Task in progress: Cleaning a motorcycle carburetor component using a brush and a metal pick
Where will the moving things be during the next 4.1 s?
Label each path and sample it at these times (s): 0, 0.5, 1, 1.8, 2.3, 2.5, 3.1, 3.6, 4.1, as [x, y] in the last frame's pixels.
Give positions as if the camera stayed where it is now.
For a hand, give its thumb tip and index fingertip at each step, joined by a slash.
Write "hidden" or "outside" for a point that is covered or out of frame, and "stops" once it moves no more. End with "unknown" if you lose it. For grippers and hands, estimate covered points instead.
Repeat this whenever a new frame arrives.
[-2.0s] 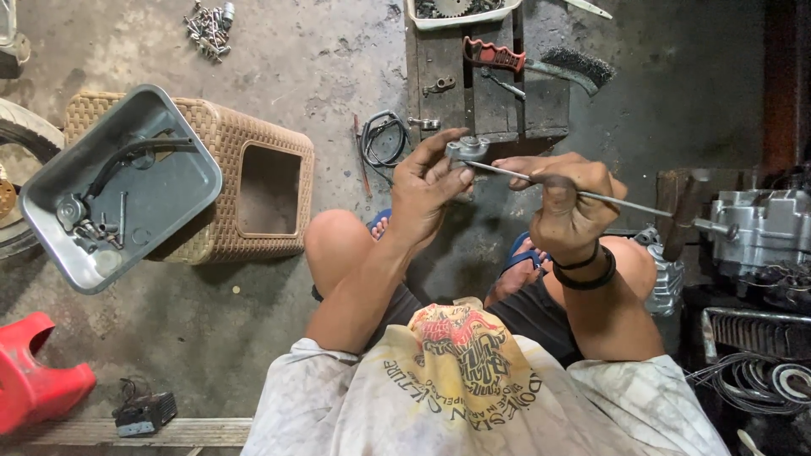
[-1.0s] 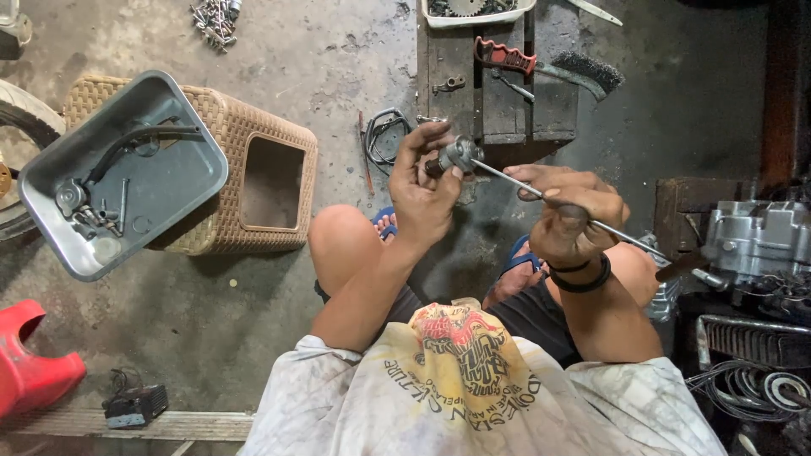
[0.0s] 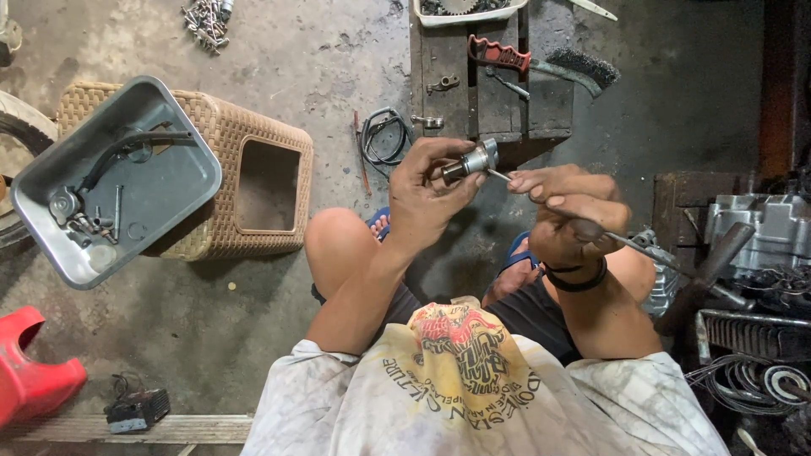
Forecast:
small silver flanged metal component: [474, 160] [473, 162] [473, 162] [469, 156] [459, 146] [460, 143] [446, 146] [462, 143] [472, 151]
long metal T-handle tool: [617, 237] [607, 242] [611, 220] [642, 201] [531, 104] [487, 119] [480, 106] [486, 110] [486, 110]
left hand: [480, 174]/[464, 143] [476, 177]/[459, 149] [477, 176]/[463, 148] [468, 166]/[458, 144] [460, 157]/[447, 132] [463, 157]/[444, 126] [447, 159]/[426, 138] [465, 165]/[449, 144] [470, 169]/[455, 145]
right hand: [592, 237]/[545, 213] [565, 228]/[536, 211] [572, 211]/[538, 195] [622, 190]/[574, 179] [537, 111]/[535, 101] [493, 128]/[489, 117] [486, 111]/[486, 96] [479, 142]/[475, 133] [495, 133]/[490, 130]

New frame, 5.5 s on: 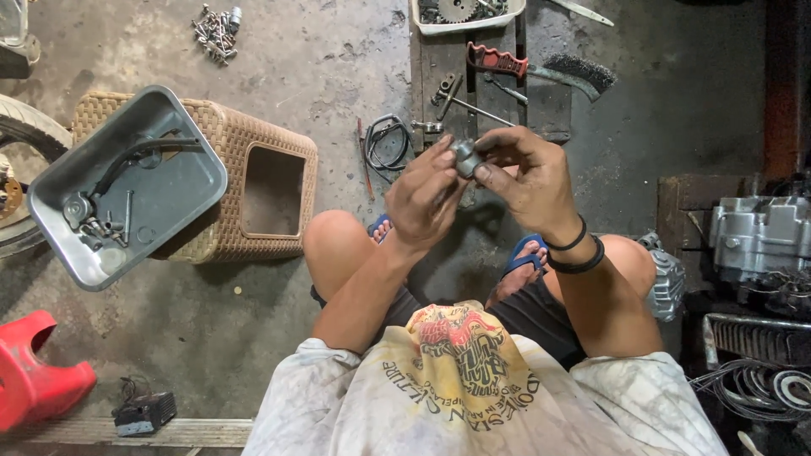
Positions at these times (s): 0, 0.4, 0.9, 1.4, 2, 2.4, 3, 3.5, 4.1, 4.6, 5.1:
small silver flanged metal component: [465, 158] [469, 149] [470, 154] [475, 155] [479, 160] [480, 159] [482, 164] [485, 166] [485, 170] [483, 178] [475, 163]
left hand: [468, 172]/[456, 170] [475, 167]/[467, 161] [463, 160]/[454, 135] [466, 162]/[461, 139] [472, 167]/[465, 149] [477, 168]/[463, 149] [473, 174]/[471, 159] [479, 171]/[469, 153] [478, 174]/[471, 159] [483, 183]/[467, 162] [486, 174]/[456, 132]
right hand: [477, 164]/[475, 142] [486, 151]/[488, 141] [467, 161]/[473, 139] [462, 166]/[474, 143] [471, 169]/[482, 142] [475, 172]/[486, 140] [466, 172]/[484, 147] [470, 173]/[490, 150] [471, 177]/[487, 154] [471, 180]/[479, 166] [483, 169]/[497, 147]

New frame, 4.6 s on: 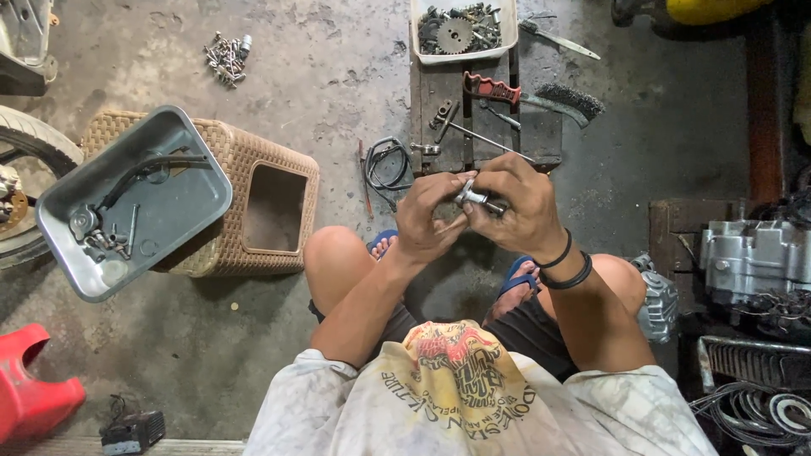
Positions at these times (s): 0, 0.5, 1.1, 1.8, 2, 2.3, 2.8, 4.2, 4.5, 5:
small silver flanged metal component: [475, 196] [467, 183] [480, 178] [486, 187] [483, 185] [479, 183] [478, 185] [478, 180] [473, 180] [451, 169]
left hand: [476, 201]/[460, 181] [478, 193]/[450, 153] [485, 197]/[462, 155] [482, 202]/[466, 167] [482, 201]/[463, 164] [479, 198]/[460, 162] [482, 200]/[461, 162] [490, 214]/[470, 162] [487, 205]/[469, 162] [461, 183]/[451, 161]
right hand: [464, 198]/[472, 185] [476, 188]/[489, 168] [519, 157]/[498, 160] [511, 162]/[506, 167] [510, 168]/[497, 166] [498, 173]/[492, 164] [499, 171]/[489, 164] [490, 174]/[480, 163] [487, 174]/[475, 160] [481, 157]/[477, 151]

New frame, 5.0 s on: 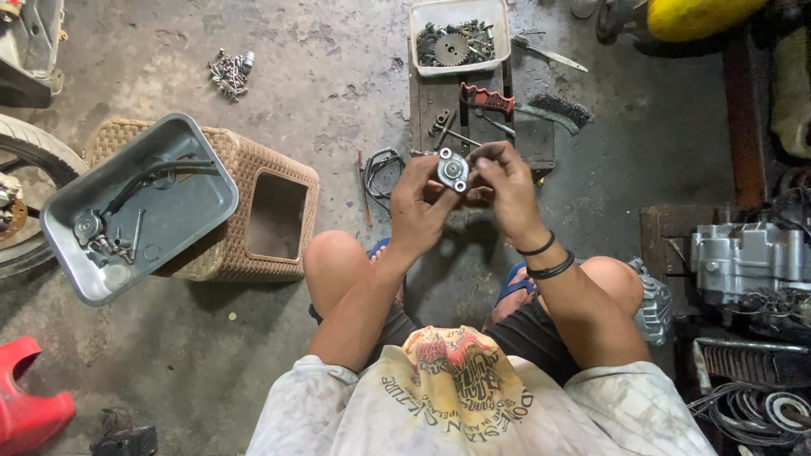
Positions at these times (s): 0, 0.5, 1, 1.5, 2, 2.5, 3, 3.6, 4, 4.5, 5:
small silver flanged metal component: [452, 170] [463, 172] [467, 175] [465, 179] [464, 174] [459, 170] [404, 152] [403, 152] [414, 162] [450, 186] [476, 224]
small dark metal pick: [499, 124] [499, 124] [499, 124] [499, 124] [499, 124] [499, 124] [499, 124] [499, 124] [485, 123] [527, 133] [554, 186]
left hand: [462, 183]/[452, 161] [463, 187]/[458, 154] [469, 191]/[462, 159] [471, 191]/[465, 162] [470, 190]/[457, 169] [469, 184]/[451, 166] [413, 160]/[405, 150] [413, 167]/[398, 153] [432, 174]/[402, 154] [468, 194]/[450, 174] [492, 250]/[478, 207]
right hand: [480, 159]/[476, 154] [480, 162]/[472, 161] [483, 159]/[472, 159] [486, 160]/[476, 159] [499, 155]/[485, 154] [475, 179]/[478, 168] [553, 129]/[562, 120] [503, 121]/[509, 110] [495, 130]/[501, 119] [533, 123]/[525, 120] [542, 160]/[531, 154]

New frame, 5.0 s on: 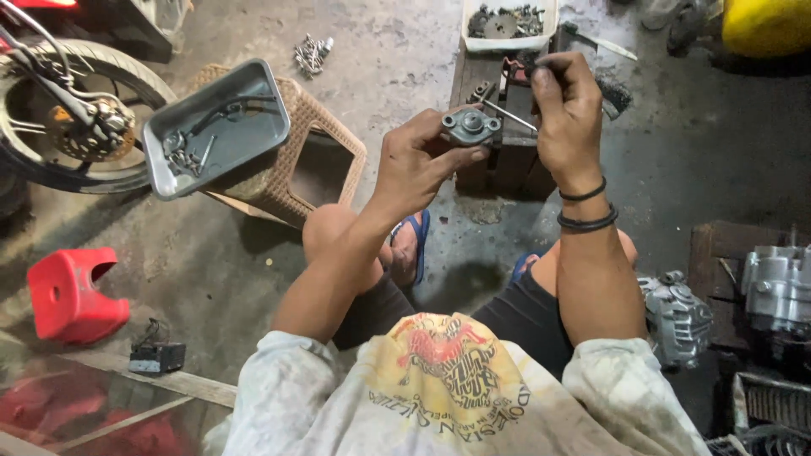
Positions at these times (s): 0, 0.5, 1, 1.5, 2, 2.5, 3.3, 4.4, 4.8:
small silver flanged metal component: [470, 125] [471, 89] [478, 78] [511, 93] [512, 102] [405, 82] [474, 74] [458, 74] [456, 72]
small dark metal pick: [532, 66] [512, 39] [471, 33] [516, 49] [513, 51] [360, 27] [522, 43] [455, 71] [454, 67]
left hand: [482, 152]/[475, 109] [479, 116]/[469, 110] [483, 96]/[487, 104] [509, 112]/[521, 107] [505, 118]/[516, 95] [398, 98]/[414, 74] [476, 90]/[474, 58] [463, 90]/[449, 66] [450, 95]/[446, 68]
right hand: [540, 71]/[535, 73] [542, 59]/[538, 61] [505, 51]/[505, 50] [532, 56]/[529, 62] [550, 54]/[545, 57] [407, 37]/[411, 39] [547, 49]/[550, 54] [480, 80]/[485, 79] [481, 73]/[490, 71]

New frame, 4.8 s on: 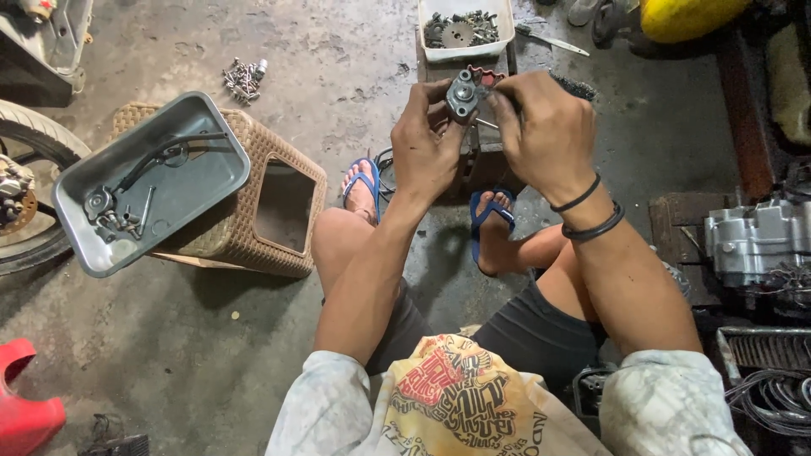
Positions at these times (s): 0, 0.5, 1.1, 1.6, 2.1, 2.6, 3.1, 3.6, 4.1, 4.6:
small silver flanged metal component: [464, 94] [456, 90] [444, 90] [443, 92] [444, 100] [445, 98] [445, 98] [445, 100] [448, 103] [459, 103]
small dark metal pick: [489, 92] [480, 93] [469, 99] [466, 98] [464, 104] [465, 104] [465, 104] [467, 105] [469, 103] [483, 100]
left hand: [459, 118]/[453, 90] [444, 119]/[440, 88] [447, 108]/[430, 87] [452, 106]/[431, 89] [452, 114]/[432, 97] [455, 113]/[435, 96] [453, 111]/[435, 96] [454, 114]/[435, 96] [458, 117]/[437, 97] [474, 118]/[449, 95]
right hand: [494, 93]/[502, 90] [485, 93]/[494, 89] [476, 102]/[474, 100] [474, 104]/[473, 99] [471, 111]/[469, 105] [472, 112]/[470, 106] [473, 109]/[471, 102] [477, 105]/[475, 98] [479, 103]/[478, 98] [487, 104]/[487, 97]

